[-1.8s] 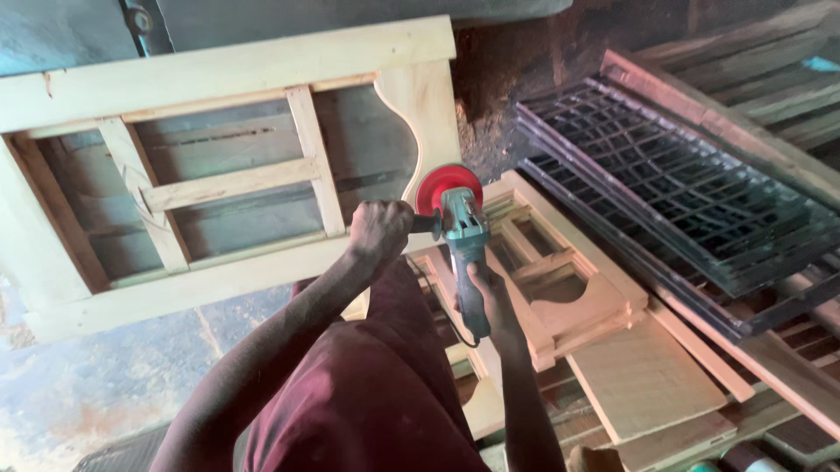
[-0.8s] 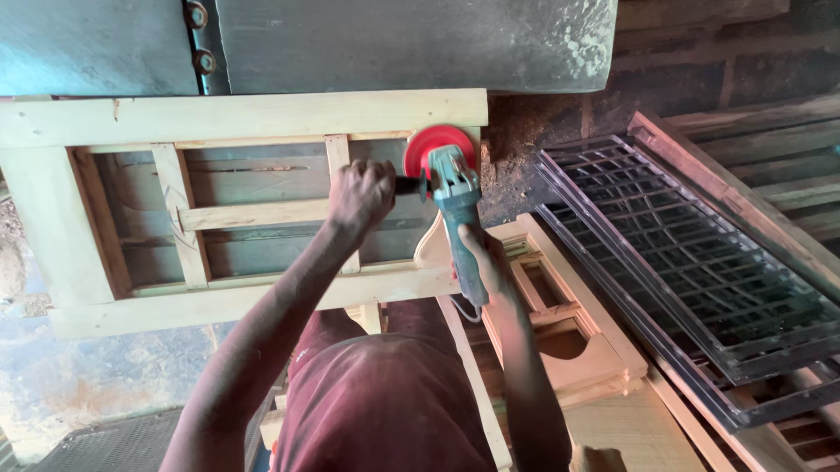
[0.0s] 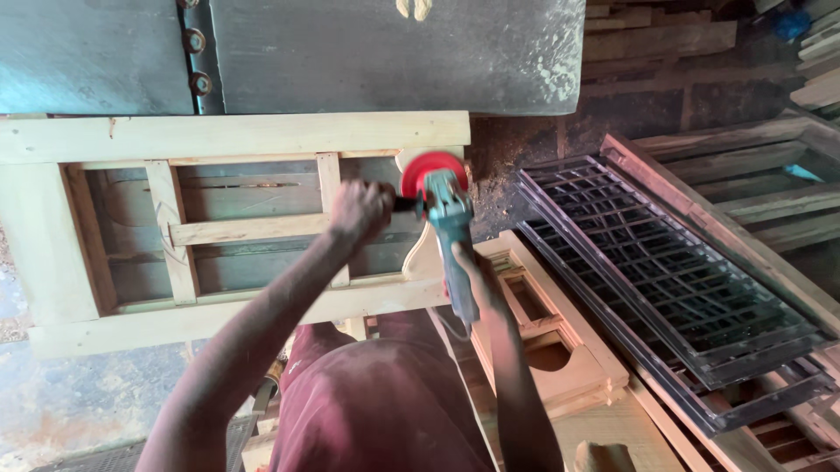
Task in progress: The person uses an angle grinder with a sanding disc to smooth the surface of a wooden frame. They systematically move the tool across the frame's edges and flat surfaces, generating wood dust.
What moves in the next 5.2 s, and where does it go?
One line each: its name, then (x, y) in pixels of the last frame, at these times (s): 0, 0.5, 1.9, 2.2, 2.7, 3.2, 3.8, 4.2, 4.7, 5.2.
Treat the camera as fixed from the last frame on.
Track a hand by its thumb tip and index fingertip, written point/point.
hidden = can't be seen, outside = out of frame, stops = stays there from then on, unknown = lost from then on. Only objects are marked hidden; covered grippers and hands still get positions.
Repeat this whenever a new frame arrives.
angle grinder with red sanding disc: (449, 220) (463, 264) (480, 236) (467, 225) (462, 208) (460, 262) (462, 289) (455, 212) (450, 230) (453, 329)
left hand: (386, 199)/(382, 202) (401, 246)/(394, 246) (415, 217)/(412, 216) (404, 210)/(397, 213) (392, 192)/(389, 197) (397, 241)/(391, 243) (402, 266)/(399, 260) (387, 198)/(382, 200) (385, 219)/(383, 220) (391, 314)/(389, 303)
right hand: (457, 247)/(446, 263) (471, 292)/(459, 300) (490, 264)/(476, 279) (478, 257)/(466, 274) (471, 236)/(459, 252) (469, 291)/(457, 301) (469, 319)/(458, 329) (465, 248)/(457, 260) (464, 260)/(456, 274) (460, 358)/(451, 366)

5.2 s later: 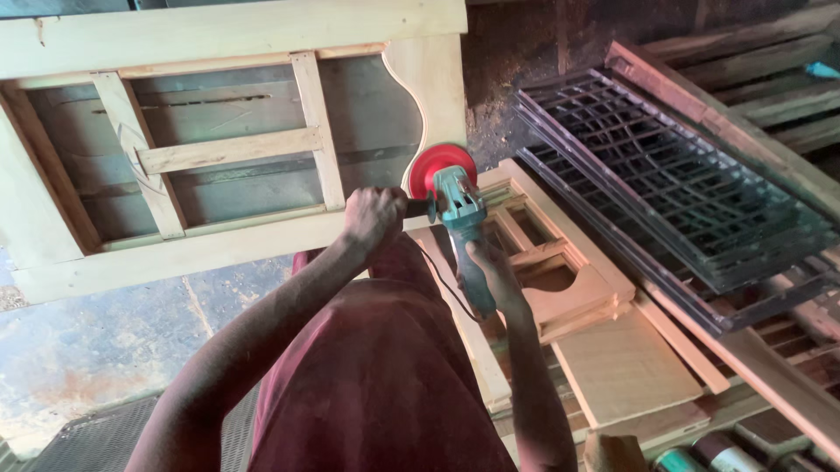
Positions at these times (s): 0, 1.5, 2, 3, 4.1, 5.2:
angle grinder with red sanding disc: (462, 219) (499, 262) (531, 266) (175, 173) (163, 165) (227, 190)
pale wooden frame with crossbars and curved rail: (228, 149) (237, 149) (233, 144) (200, 161) stops
left hand: (396, 210)/(393, 200) (346, 262)/(337, 203) (298, 241)/(308, 209) (142, 203)/(133, 203) (138, 195)/(116, 181) (189, 222)/(191, 224)
right hand: (471, 245)/(462, 258) (474, 305)/(471, 304) (490, 307)/(492, 290) (176, 225)/(204, 211) (147, 217)/(183, 207) (230, 238)/(255, 225)

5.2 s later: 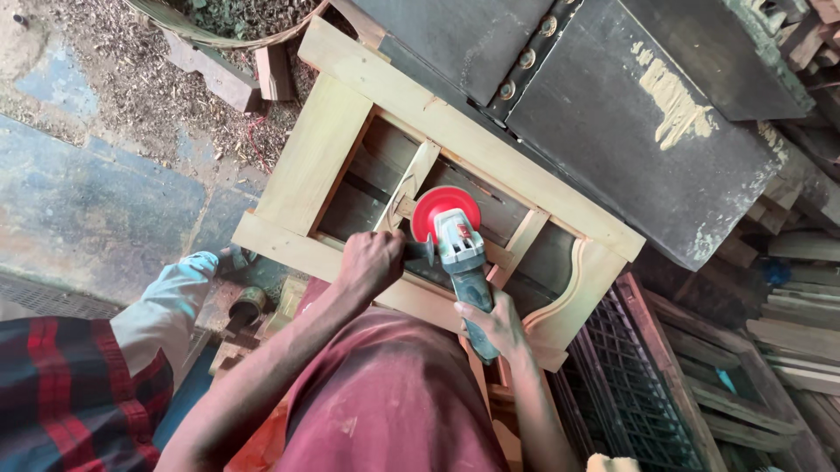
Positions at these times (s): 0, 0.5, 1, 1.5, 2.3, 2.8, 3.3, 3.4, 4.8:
angle grinder with red sanding disc: (462, 260) (429, 250) (441, 210) (431, 204) (445, 216) (435, 231) (449, 250) (453, 257) (437, 203)
left hand: (395, 246)/(391, 246) (366, 244)/(358, 242) (372, 189)/(367, 190) (369, 180)/(360, 174) (381, 193)/(382, 178) (373, 212)/(370, 209) (386, 228)/(379, 233) (392, 235)/(393, 228) (374, 171)/(365, 176)
right hand: (460, 306)/(464, 299) (431, 295)/(438, 286) (431, 258)/(433, 261) (420, 250)/(420, 258) (434, 258)/(437, 258) (428, 277)/(429, 277) (439, 296)/(444, 290) (446, 301)/(448, 294) (424, 249)/(426, 250)

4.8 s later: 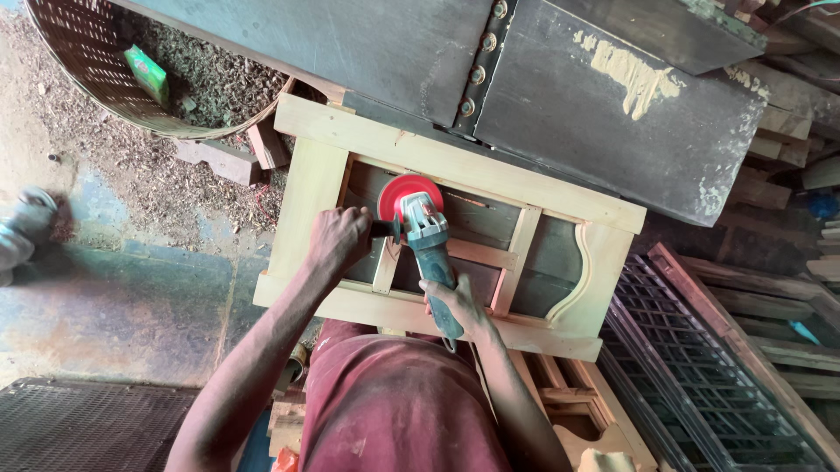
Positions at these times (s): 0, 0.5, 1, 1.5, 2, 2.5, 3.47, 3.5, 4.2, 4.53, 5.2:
angle grinder with red sanding disc: (427, 236) (425, 234) (425, 245) (430, 242) (430, 269) (476, 289) (475, 287) (475, 283) (519, 289) (479, 268) (540, 292)
left hand: (363, 221)/(355, 228) (364, 220)/(362, 217) (361, 233)/(359, 229) (367, 231)/(364, 233) (363, 261)/(365, 252) (417, 276)/(413, 275) (410, 281)/(408, 268) (411, 279)/(410, 267) (459, 277)/(456, 271) (410, 267)/(408, 267) (481, 280)/(478, 279)
right hand: (424, 283)/(428, 282) (423, 281)/(427, 286) (426, 292)/(430, 288) (428, 290)/(431, 293) (433, 315)/(437, 307) (475, 333)/(476, 327) (475, 328)/(474, 326) (478, 327)/(478, 325) (513, 330)/(512, 322) (484, 317)/(486, 311) (541, 336)/(540, 332)

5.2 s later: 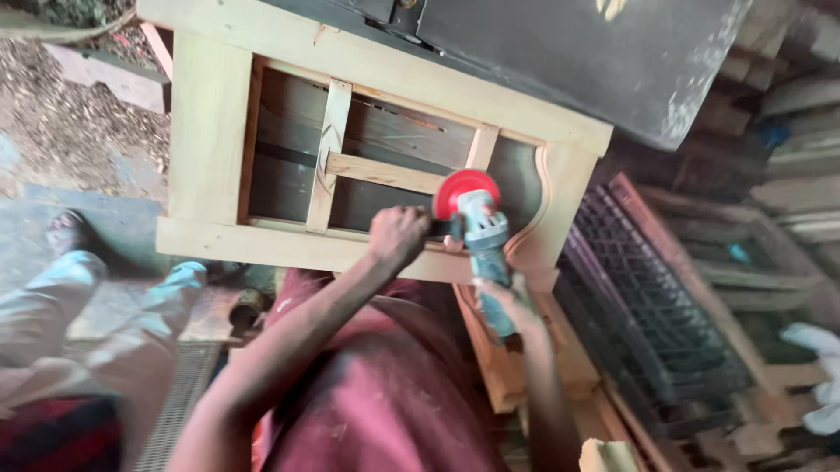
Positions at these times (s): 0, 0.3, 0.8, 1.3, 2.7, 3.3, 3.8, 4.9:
angle grinder with red sanding disc: (484, 236) (408, 211) (468, 232) (496, 213) (487, 190) (489, 190) (481, 242) (490, 223)
left hand: (422, 226)/(419, 224) (334, 203)/(330, 202) (402, 214)/(397, 220) (434, 191)/(427, 197) (418, 155)/(408, 167) (423, 158)/(412, 167) (422, 215)/(414, 220) (428, 202)/(424, 203)
right hand: (482, 283)/(483, 279) (412, 260)/(417, 258) (466, 271)/(465, 270) (490, 254)/(485, 259) (483, 227)/(476, 230) (483, 227)/(478, 235) (477, 276)/(470, 274) (486, 262)/(480, 266)

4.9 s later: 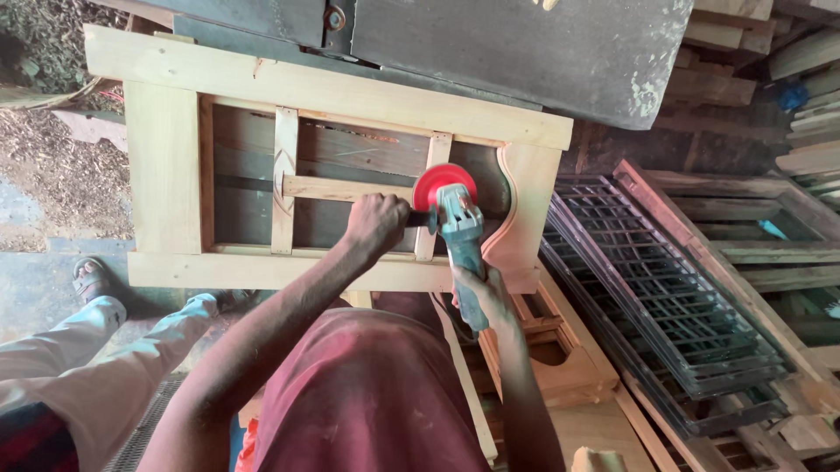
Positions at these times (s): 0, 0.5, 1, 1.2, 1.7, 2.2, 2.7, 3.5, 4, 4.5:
angle grinder with red sanding disc: (459, 228) (419, 231) (356, 221) (340, 225) (304, 245) (294, 244) (302, 226) (323, 224) (321, 237) (308, 246)
left hand: (396, 216)/(394, 218) (357, 233)/(353, 236) (294, 238)/(292, 244) (281, 246)/(277, 249) (273, 293)/(270, 297) (267, 297)/(264, 301) (271, 272)/(268, 278) (391, 312)/(389, 303) (348, 308)/(331, 286) (272, 293)/(265, 296)
right hand: (458, 269)/(456, 272) (426, 273)/(427, 268) (367, 265)/(376, 259) (352, 270)/(365, 262) (325, 284)/(345, 265) (320, 281)/(338, 261) (325, 262)/(345, 247) (350, 275)/(359, 266) (345, 286)/(357, 265) (333, 290)/(347, 266)

